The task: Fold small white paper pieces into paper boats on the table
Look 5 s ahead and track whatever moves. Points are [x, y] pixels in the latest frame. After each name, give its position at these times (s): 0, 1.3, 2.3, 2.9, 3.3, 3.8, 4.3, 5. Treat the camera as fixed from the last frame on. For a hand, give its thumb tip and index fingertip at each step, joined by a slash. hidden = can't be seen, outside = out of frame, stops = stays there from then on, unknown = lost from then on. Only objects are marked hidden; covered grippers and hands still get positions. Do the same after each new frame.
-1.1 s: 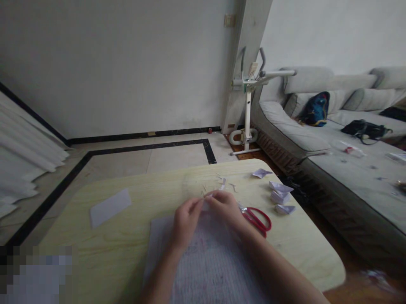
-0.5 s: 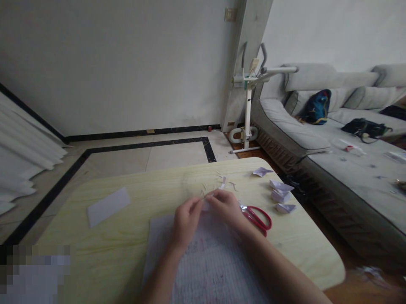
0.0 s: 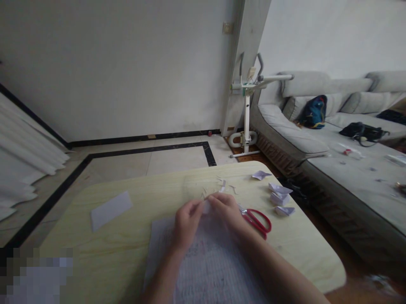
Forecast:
left hand: [204, 204]/[205, 204] [206, 206]/[207, 212] [199, 201]/[201, 209] [200, 202]/[200, 203] [200, 202]/[200, 203] [200, 202]/[199, 200] [199, 200]/[197, 199] [207, 203]/[207, 200]

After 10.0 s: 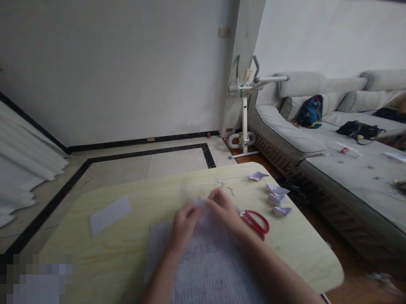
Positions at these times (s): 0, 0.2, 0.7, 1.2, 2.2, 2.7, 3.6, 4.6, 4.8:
small folded white paper piece: [202, 207] [198, 203] [197, 203] [197, 203] [199, 205] [199, 206] [204, 214] stops
left hand: [204, 208]/[204, 214] [200, 204]/[199, 211] [200, 204]/[199, 208] [198, 205]/[197, 206] [200, 207]/[202, 207] [200, 205]/[203, 208] [204, 207]/[206, 207] stops
right hand: [207, 201]/[210, 202] [204, 204]/[206, 210] [204, 205]/[209, 213] [203, 206]/[206, 215] [208, 206]/[211, 212] [206, 207]/[210, 214] [208, 205]/[208, 205] stops

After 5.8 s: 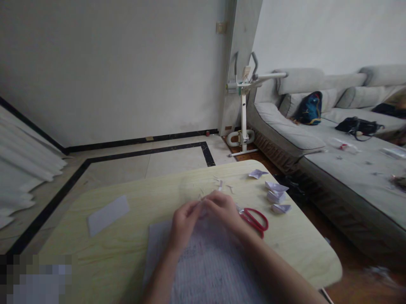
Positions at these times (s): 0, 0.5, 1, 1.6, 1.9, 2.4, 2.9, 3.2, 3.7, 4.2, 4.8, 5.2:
left hand: [203, 204]/[205, 203] [203, 205]/[206, 205] [201, 204]/[205, 204] [205, 205]/[206, 212] [206, 207]/[207, 213] [206, 208]/[207, 212] [207, 210]/[208, 216] [206, 210]/[209, 212] [202, 208]/[203, 200] [199, 204]/[201, 203] [196, 202]/[197, 208] [196, 202]/[198, 206]
right hand: [205, 201]/[204, 204] [206, 199]/[206, 204] [205, 201]/[203, 205] [205, 201]/[204, 205] [205, 201]/[206, 206] [205, 200]/[206, 206] [204, 201]/[205, 208] [205, 201]/[207, 208] [205, 199]/[205, 203] [206, 201]/[203, 199] [201, 213]/[200, 194] [203, 211]/[198, 198]

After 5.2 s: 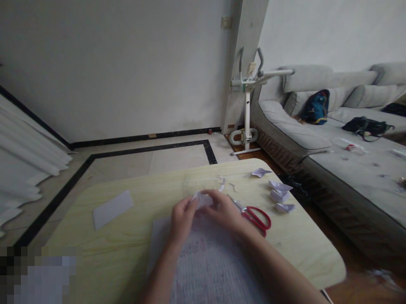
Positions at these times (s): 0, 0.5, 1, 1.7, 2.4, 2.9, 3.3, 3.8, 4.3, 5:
left hand: [199, 199]/[201, 203] [203, 201]/[204, 199] [199, 199]/[199, 199] [199, 199]/[197, 195] [201, 199]/[204, 203] [201, 200]/[204, 201] [205, 202]/[207, 199] [201, 199]/[204, 203] [200, 199]/[204, 200] [202, 201]/[204, 204]
right hand: [205, 208]/[201, 195] [208, 200]/[206, 201] [209, 197]/[208, 193] [206, 200]/[204, 197] [207, 196]/[208, 203] [206, 197]/[209, 204] [207, 196]/[212, 205] [207, 196]/[212, 206] [208, 195]/[212, 205] [206, 199]/[207, 204]

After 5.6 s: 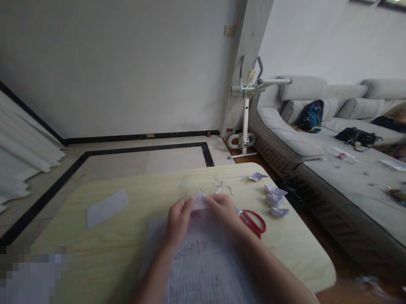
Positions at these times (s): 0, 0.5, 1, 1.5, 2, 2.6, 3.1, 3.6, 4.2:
left hand: [196, 199]/[198, 205] [199, 201]/[200, 211] [196, 200]/[200, 209] [195, 200]/[199, 209] [195, 200]/[199, 210] [200, 203]/[201, 210] [192, 201]/[193, 195] [204, 207]/[205, 196] [206, 206]/[209, 204]
right hand: [206, 198]/[207, 209] [204, 201]/[207, 211] [206, 198]/[208, 206] [206, 197]/[209, 206] [207, 196]/[210, 207] [205, 203]/[204, 205] [206, 197]/[209, 208] [205, 201]/[204, 204] [207, 198]/[208, 201]

